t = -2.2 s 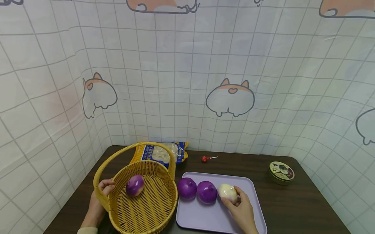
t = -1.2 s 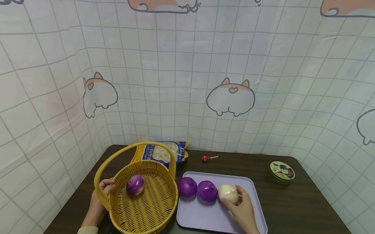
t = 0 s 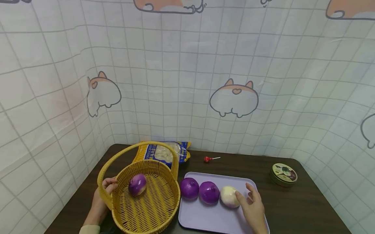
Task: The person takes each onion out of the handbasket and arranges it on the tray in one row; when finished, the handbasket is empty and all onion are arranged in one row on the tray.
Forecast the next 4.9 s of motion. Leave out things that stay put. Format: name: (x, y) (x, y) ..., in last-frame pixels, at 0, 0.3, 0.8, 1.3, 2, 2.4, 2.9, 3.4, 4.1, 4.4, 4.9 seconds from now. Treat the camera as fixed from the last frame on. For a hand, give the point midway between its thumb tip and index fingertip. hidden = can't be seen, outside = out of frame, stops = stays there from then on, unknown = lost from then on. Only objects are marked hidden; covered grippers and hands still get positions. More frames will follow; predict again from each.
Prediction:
right hand: (239, 185) (238, 184) (220, 183) (186, 190) (159, 194) (151, 191) (143, 191) (137, 182) (139, 177) (138, 177) (136, 181)

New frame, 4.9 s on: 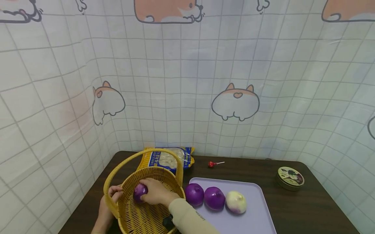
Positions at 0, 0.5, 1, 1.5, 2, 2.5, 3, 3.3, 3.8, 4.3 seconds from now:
purple and white onion: (141, 193) (139, 200) (139, 208) (142, 213) (142, 215) (145, 211) (148, 205) (150, 201) (159, 199) (169, 192)
right hand: (141, 187) (140, 195) (137, 203) (145, 214) (140, 212) (143, 207) (146, 202) (147, 198) (156, 195) (169, 188)

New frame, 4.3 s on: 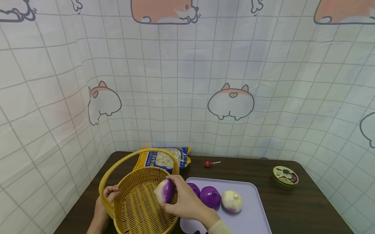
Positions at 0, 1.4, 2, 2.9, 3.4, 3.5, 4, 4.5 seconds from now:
purple and white onion: (165, 192) (213, 192) (241, 191) (257, 199) (257, 200) (257, 201) (255, 203) (254, 203)
right hand: (165, 187) (209, 188) (239, 186) (253, 193) (254, 193) (253, 194) (252, 198) (252, 199)

